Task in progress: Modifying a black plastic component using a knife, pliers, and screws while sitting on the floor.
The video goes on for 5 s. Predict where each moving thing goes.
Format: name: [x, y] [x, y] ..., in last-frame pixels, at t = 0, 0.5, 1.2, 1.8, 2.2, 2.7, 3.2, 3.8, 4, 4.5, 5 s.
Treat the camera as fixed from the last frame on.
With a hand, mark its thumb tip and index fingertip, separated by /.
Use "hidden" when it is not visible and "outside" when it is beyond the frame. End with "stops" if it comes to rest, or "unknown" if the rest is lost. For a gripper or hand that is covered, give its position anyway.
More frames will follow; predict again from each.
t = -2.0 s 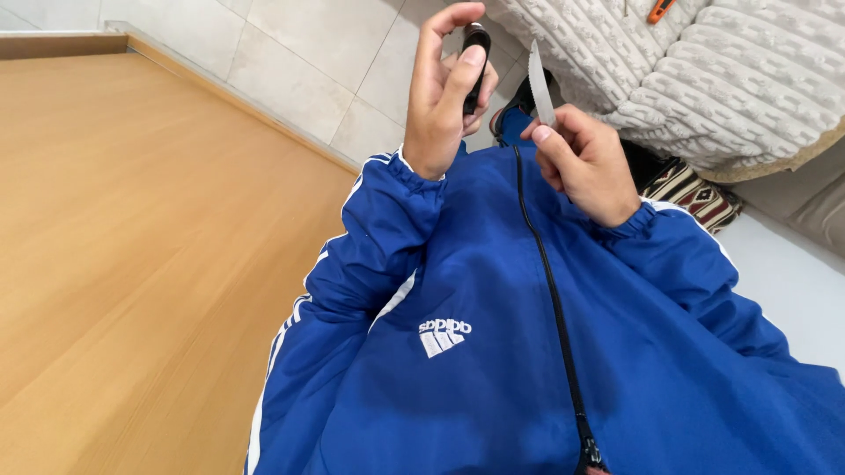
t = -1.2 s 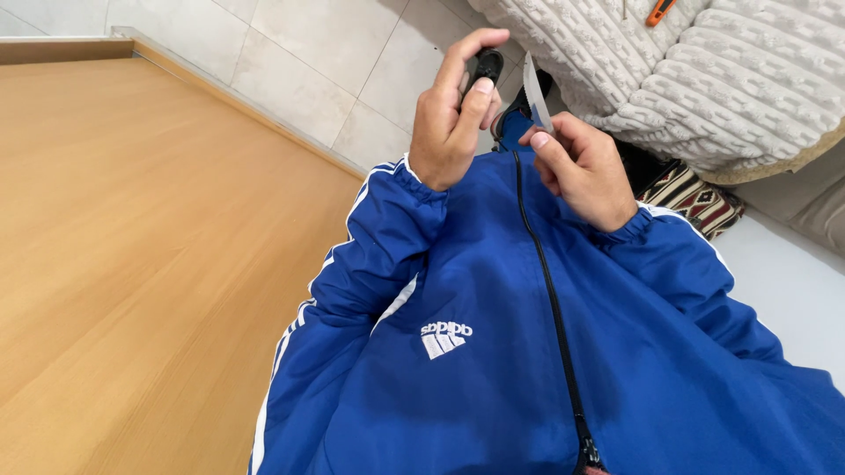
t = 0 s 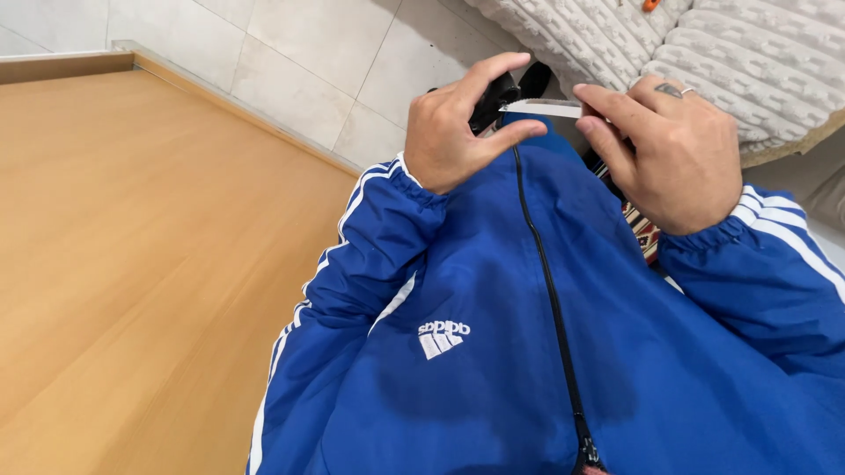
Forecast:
black plastic component: [492, 102] [499, 91] [490, 89] [480, 92] [470, 86] [472, 92] [478, 100] [462, 87] [428, 53] [447, 74] [461, 94]
black-handled serrated knife: [581, 111] [574, 124] [536, 102] [519, 102] [500, 103] [503, 114] [498, 111] [512, 176] [517, 203] [534, 289] [506, 140]
left hand: [545, 130]/[523, 50] [538, 118]/[514, 34] [495, 106]/[503, 52] [471, 73]/[479, 45] [453, 47]/[465, 69] [456, 53]/[468, 77] [476, 61]/[477, 85] [433, 30]/[471, 72] [397, 10]/[442, 42] [410, 32]/[458, 68] [424, 47]/[467, 62]
right hand: [581, 121]/[579, 89] [560, 131]/[569, 132] [530, 112]/[535, 136] [517, 116]/[548, 115] [504, 117]/[530, 143] [506, 113]/[530, 164] [508, 123]/[542, 133] [526, 292]/[512, 266] outside [577, 340]/[511, 286] [509, 172]/[506, 103]

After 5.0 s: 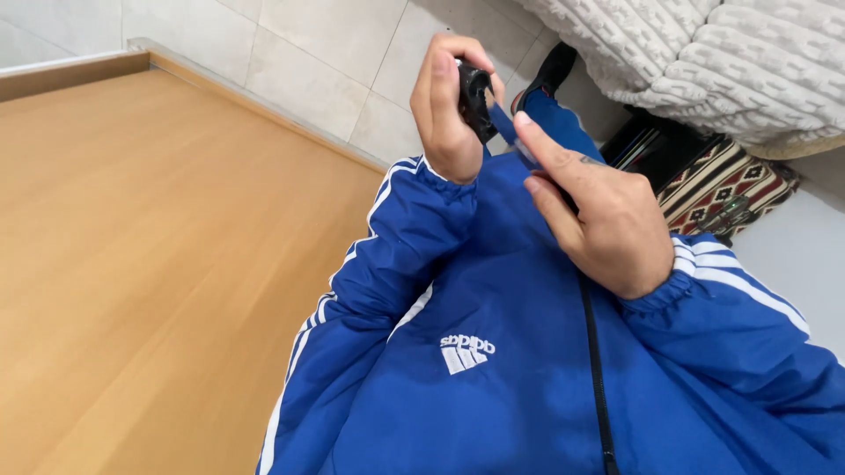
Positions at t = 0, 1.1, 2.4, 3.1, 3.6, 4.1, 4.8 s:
black plastic component: [475, 100] outside [552, 3] outside outside outside outside
black-handled serrated knife: [526, 153] outside [576, 12] [624, 5] [628, 11] stops
left hand: [435, 54]/[481, 65] outside [544, 19]/outside [552, 13]/outside [550, 0]/outside outside outside
right hand: [529, 184]/[524, 115] [528, 0]/outside [609, 35]/[583, 7] [637, 16]/outside unknown

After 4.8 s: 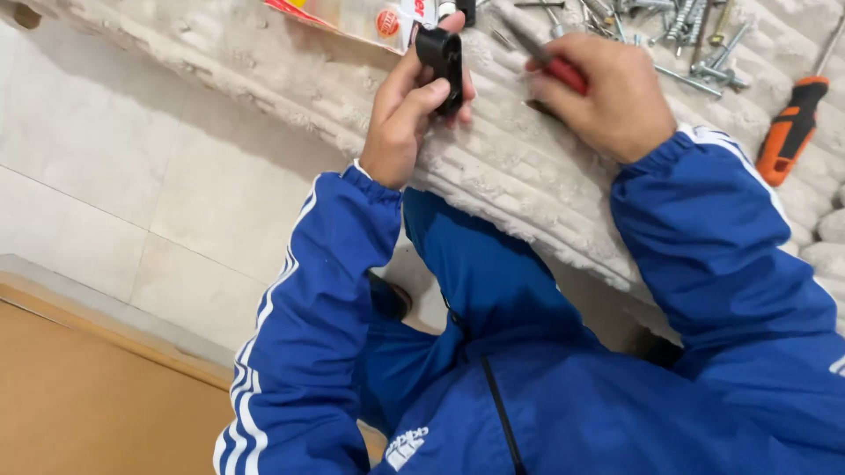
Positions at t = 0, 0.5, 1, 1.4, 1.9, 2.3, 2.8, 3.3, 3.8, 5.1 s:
black plastic component: [442, 69] [444, 79] [458, 96] [455, 103] [465, 112] [458, 125] [441, 147] [433, 149] [437, 149] [460, 138]
red-handled needle-nose pliers: [549, 61] [521, 125] [528, 139] [522, 154] [518, 164] [515, 163] [510, 166] [511, 153] [509, 186] [510, 191]
left hand: [442, 89]/[457, 24] [475, 117]/[450, 47] [480, 119]/[462, 60] [467, 126]/[464, 69] [462, 95]/[465, 100] [455, 91]/[457, 126] [437, 97]/[450, 154] [438, 106]/[452, 156] [433, 103]/[455, 161] [453, 112]/[460, 126]
right hand: [529, 95]/[535, 66] [516, 147]/[523, 170] [533, 151]/[520, 163] [513, 186]/[518, 211] [495, 177]/[513, 186] [500, 174]/[527, 164] [506, 175]/[530, 162] [501, 166]/[524, 148] [492, 205]/[524, 237] [495, 206]/[525, 238]

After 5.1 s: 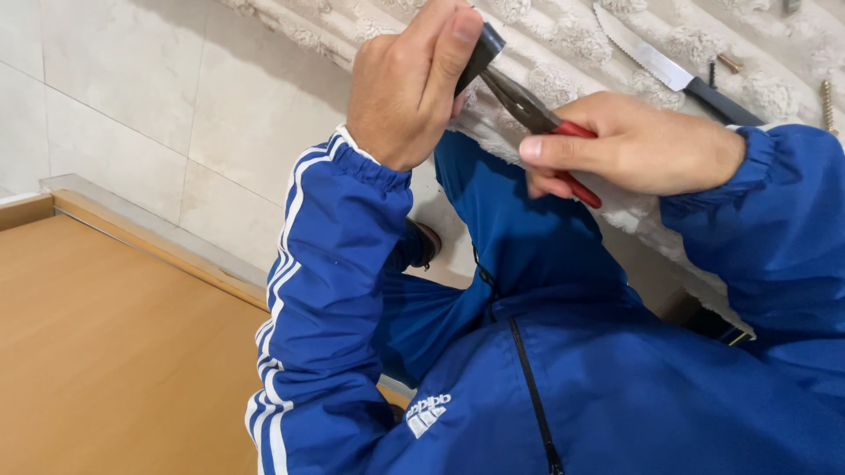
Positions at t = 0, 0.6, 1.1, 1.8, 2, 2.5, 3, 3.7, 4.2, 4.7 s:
black plastic component: [479, 55] [492, 34] [491, 41] [478, 45] [489, 48] [499, 58] [489, 51] [445, 45] [451, 49] [500, 28]
red-handled needle-nose pliers: [547, 125] [554, 107] [598, 55] [577, 121] [568, 105] [566, 113] [564, 97] [515, 225] [567, 158] [552, 135]
left hand: [468, 16]/[482, 32] [481, 15]/outside outside/[487, 46] outside/[490, 51] outside/[486, 55] [479, 33]/[497, 30] [470, 24]/[487, 26] outside/[453, 62] [455, 48]/[469, 57] [465, 60]/outside
right hand: [524, 148]/[560, 190] [524, 131]/[554, 141] [592, 74]/[642, 55] [556, 152]/[556, 181] [542, 140]/[559, 181] [542, 145]/[594, 186] [566, 110]/[616, 91] [515, 240]/[536, 206] [552, 193]/[545, 140] [548, 171]/[501, 130]

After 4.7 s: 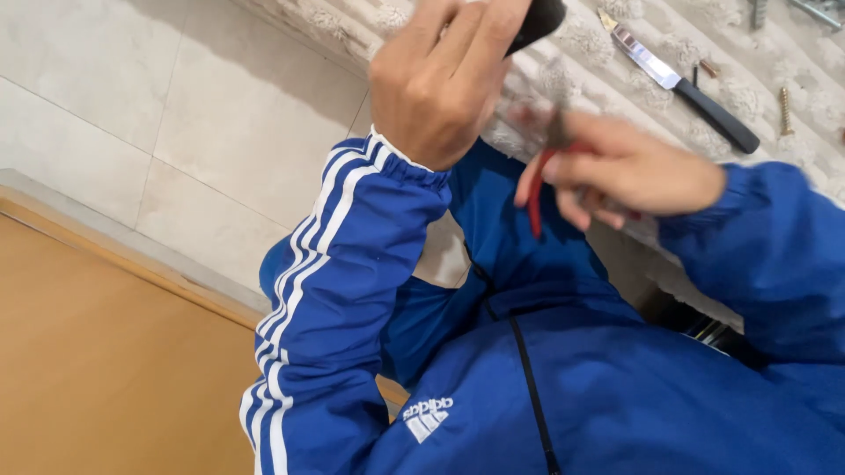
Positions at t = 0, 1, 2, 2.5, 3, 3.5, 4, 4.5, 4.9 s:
black plastic component: [535, 24] [397, 41] [482, 62] [504, 37] [491, 3] [492, 9] [486, 8] outside outside
red-handled needle-nose pliers: [554, 142] [642, 42] [596, 72] stops
long brass screw: [784, 110] [784, 110] [784, 110] [784, 110] [784, 110] [784, 110] [784, 110] [784, 110] [807, 99]
left hand: [495, 55]/outside [428, 63]/[395, 20] [484, 73]/[482, 21] [507, 60]/outside [497, 18]/outside [493, 6]/outside [495, 4]/outside outside [514, 6]/outside
right hand: [557, 168]/[512, 131] [620, 99]/[650, 47] [528, 94]/[553, 40] [537, 93]/outside [721, 112]/[726, 103] [795, 92]/[820, 62] outside [811, 137]/outside [834, 102]/outside

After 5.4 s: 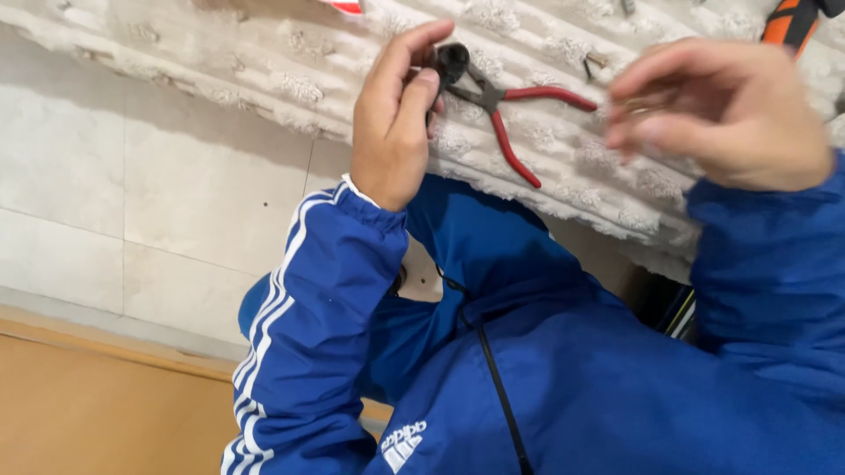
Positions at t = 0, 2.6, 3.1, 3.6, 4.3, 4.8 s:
black plastic component: [442, 71] [432, 63] [441, 68] [435, 64] [440, 61] [419, 61]
left hand: [428, 79]/[447, 27] [434, 84]/[442, 26] [442, 90]/[433, 28] [438, 81]/[427, 29] [449, 78]/[431, 26] [427, 74]/[415, 32]

